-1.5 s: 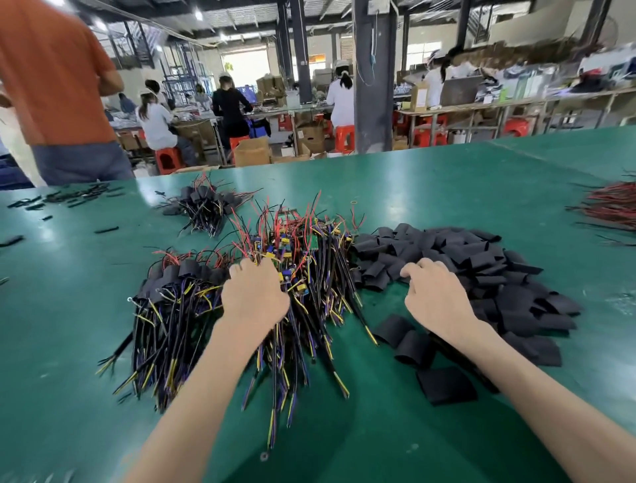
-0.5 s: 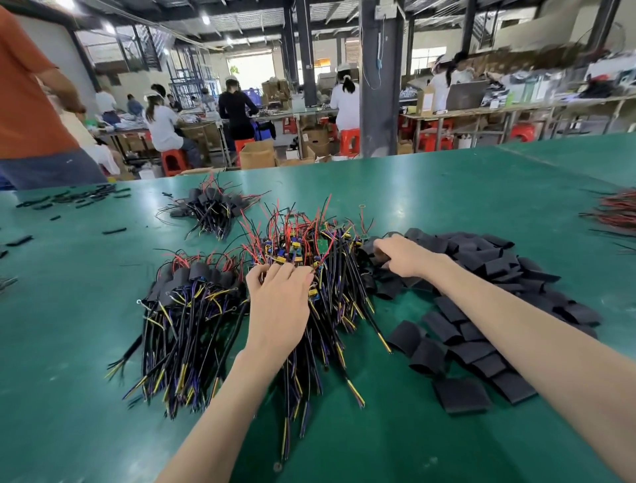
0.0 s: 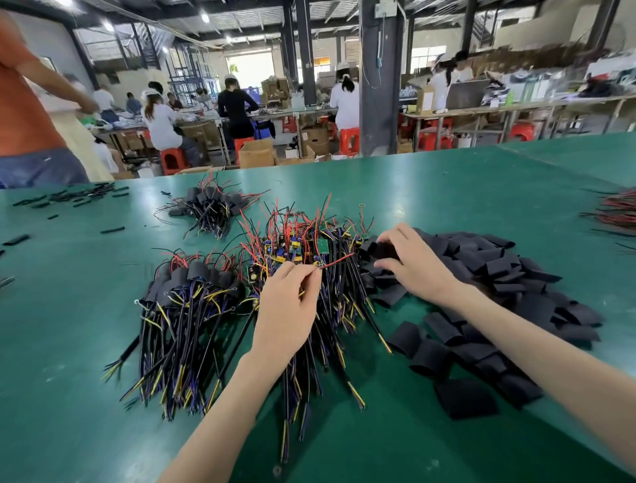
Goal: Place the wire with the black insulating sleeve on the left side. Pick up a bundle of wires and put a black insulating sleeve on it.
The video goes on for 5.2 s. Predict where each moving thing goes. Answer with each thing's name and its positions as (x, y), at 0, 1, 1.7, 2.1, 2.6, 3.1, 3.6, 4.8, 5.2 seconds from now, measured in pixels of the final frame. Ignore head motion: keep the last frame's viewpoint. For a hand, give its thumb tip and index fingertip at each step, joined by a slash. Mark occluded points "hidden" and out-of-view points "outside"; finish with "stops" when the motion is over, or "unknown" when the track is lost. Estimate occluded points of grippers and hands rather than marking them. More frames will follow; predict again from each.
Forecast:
wire bundle with small circuit board: (273, 294) (290, 300) (307, 305) (317, 306) (337, 300) (341, 297) (343, 297) (345, 304) (347, 304)
black insulating sleeve: (383, 250) (397, 286) (379, 302) (415, 280) (395, 292) (387, 300) (387, 300) (381, 306) (379, 306)
left hand: (314, 273)/(317, 271) (340, 285)/(344, 284) (361, 302)/(366, 274) (340, 307)/(333, 299) (342, 295)/(351, 289) (345, 293)/(354, 288) (345, 294)/(354, 288) (353, 302)/(355, 303) (353, 303)/(359, 304)
right hand: (376, 260)/(379, 243) (379, 299)/(385, 280) (369, 315)/(366, 294) (398, 284)/(403, 277) (385, 310)/(384, 281) (374, 317)/(373, 283) (371, 317)/(372, 284) (365, 322)/(364, 288) (363, 324)/(362, 295)

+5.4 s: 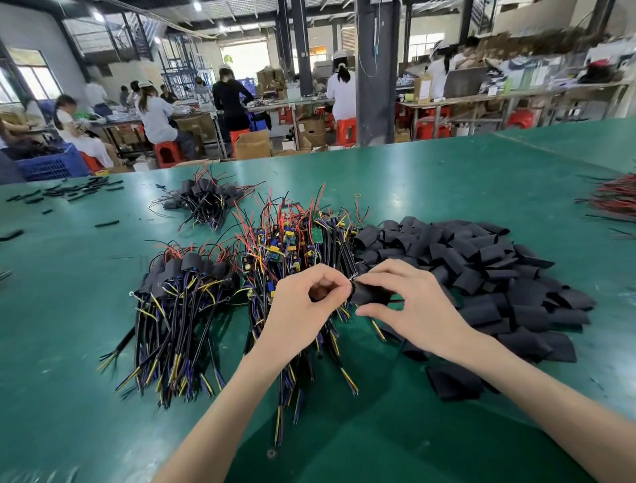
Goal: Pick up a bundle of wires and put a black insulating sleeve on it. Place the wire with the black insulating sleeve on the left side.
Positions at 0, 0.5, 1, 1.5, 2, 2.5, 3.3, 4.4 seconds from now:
wire bundle with small circuit board: (338, 291) (240, 250) (173, 295) hidden hidden hidden hidden hidden
black insulating sleeve: (369, 293) (268, 227) (181, 260) stops
wire bundle with small circuit board: hidden hidden hidden (276, 258) (255, 187) (279, 270) (273, 269) (281, 268)
left hand: (346, 290)/(352, 290) (251, 236)/(244, 220) (173, 280)/(165, 274) (301, 232)/(281, 226) (265, 157)/(260, 142) (306, 265)/(307, 270) (293, 264)/(295, 264) (301, 267)/(311, 261)
right hand: (355, 310)/(354, 281) (369, 285)/(378, 243) (419, 273)/(423, 258) (429, 279)/(436, 255) (436, 261)/(438, 247) (389, 273)/(396, 244) (381, 292)/(380, 261) (378, 285)/(383, 264)

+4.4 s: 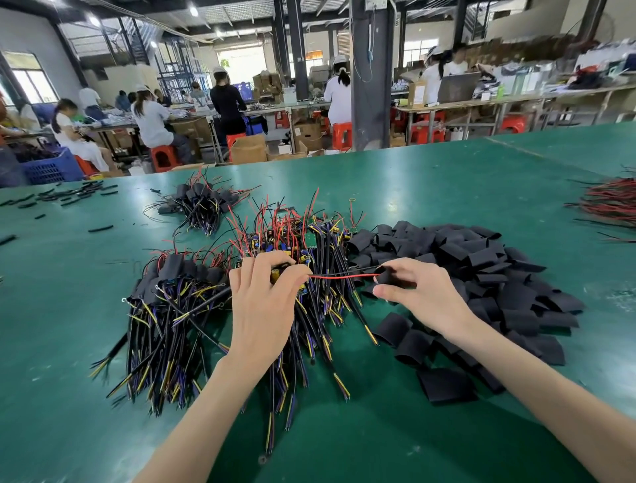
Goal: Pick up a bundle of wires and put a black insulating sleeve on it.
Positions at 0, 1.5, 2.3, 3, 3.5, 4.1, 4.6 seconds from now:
wire bundle with small circuit board: (273, 274) (315, 296) (319, 302) (322, 301) (324, 305) (204, 269) (191, 299)
black insulating sleeve: (390, 278) (369, 290) (366, 301) (367, 300) (361, 304) (221, 227) (203, 263)
left hand: (294, 273)/(303, 266) (340, 297)/(337, 285) (338, 309)/(338, 284) (335, 302)/(330, 299) (344, 308)/(338, 310) (218, 248)/(212, 261) (204, 271)/(181, 265)
right hand: (371, 290)/(376, 269) (361, 307)/(355, 278) (356, 318)/(350, 288) (355, 313)/(351, 285) (351, 320)/(347, 292) (386, 273)/(388, 241) (391, 338)/(367, 321)

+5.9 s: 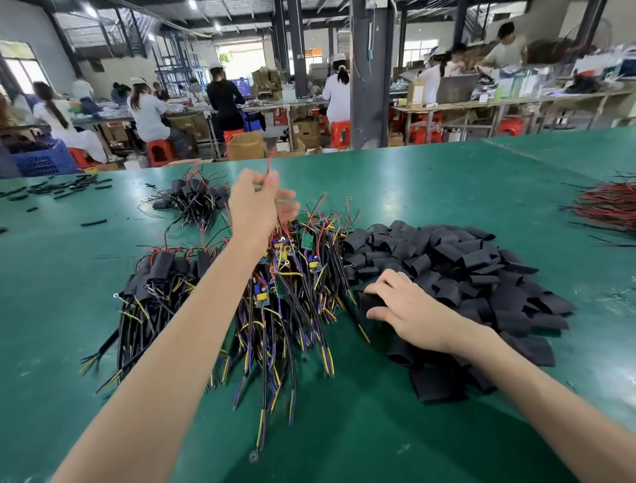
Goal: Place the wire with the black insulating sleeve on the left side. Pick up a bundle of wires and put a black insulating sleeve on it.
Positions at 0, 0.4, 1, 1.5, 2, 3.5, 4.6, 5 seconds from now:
wire bundle with small circuit board: (278, 239) (234, 166) (253, 249) (256, 251) (282, 257) (338, 269) (332, 277) (333, 277)
black insulating sleeve: (372, 304) (370, 296) (373, 281) (370, 284) (361, 283) (371, 271) (364, 279) (364, 280)
left hand: (272, 173)/(272, 184) (228, 108)/(247, 115) (328, 267)/(328, 270) (329, 267)/(331, 268) (340, 283)/(339, 281) (354, 275)/(344, 258) (339, 272)/(348, 270) (346, 274)/(344, 270)
right hand: (364, 307)/(362, 287) (360, 305)/(361, 285) (360, 292)/(367, 270) (358, 296)/(363, 272) (358, 292)/(362, 276) (365, 286)/(366, 257) (360, 294)/(353, 261) (357, 293)/(354, 263)

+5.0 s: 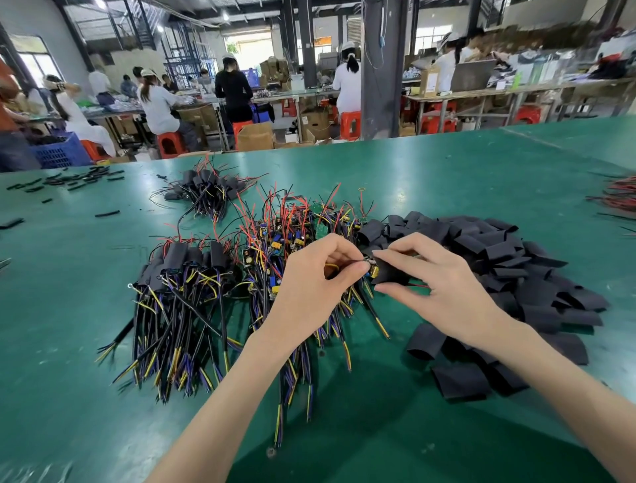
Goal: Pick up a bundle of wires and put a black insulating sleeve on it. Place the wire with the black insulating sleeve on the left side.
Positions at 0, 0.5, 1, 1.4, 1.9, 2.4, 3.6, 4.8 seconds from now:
wire bundle with small circuit board: (353, 268) (353, 271) (355, 275) (355, 278) (350, 277) (351, 280) (355, 267) (190, 296)
left hand: (366, 265)/(364, 260) (369, 272)/(369, 272) (368, 275)/(372, 274) (369, 277)/(372, 276) (366, 270)/(372, 270) (365, 277)/(370, 274) (372, 267)/(369, 262) (238, 281)/(211, 249)
right hand: (377, 284)/(374, 254) (375, 290)/(366, 261) (378, 291)/(372, 257) (380, 292)/(375, 259) (375, 292)/(370, 257) (374, 293)/(373, 269) (382, 276)/(374, 245) (380, 286)/(377, 242)

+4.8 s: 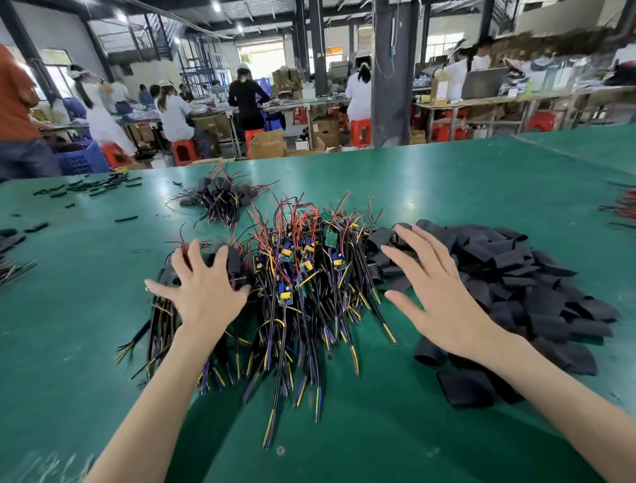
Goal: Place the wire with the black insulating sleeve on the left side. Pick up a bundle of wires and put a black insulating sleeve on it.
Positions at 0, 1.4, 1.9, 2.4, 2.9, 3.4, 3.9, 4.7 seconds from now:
wire bundle with small circuit board: hidden (270, 237) (283, 227) (318, 271) (336, 301) (307, 274) (306, 274) (321, 273)
black insulating sleeve: hidden hidden hidden (440, 251) (460, 235) (442, 241) (418, 265) (431, 247)
left hand: (250, 285)/(224, 253) (276, 199)/(261, 177) (314, 192)/(329, 182) (366, 258)/(372, 254) (371, 307)/(368, 291) (337, 261)/(336, 262) (338, 255)/(340, 263) (342, 271)/(342, 274)
right hand: (387, 292)/(384, 249) (421, 295)/(409, 273) (459, 264)/(461, 255) (441, 265)/(436, 235) (449, 245)/(459, 216) (436, 256)/(437, 226) (415, 282)/(408, 255) (428, 264)/(420, 231)

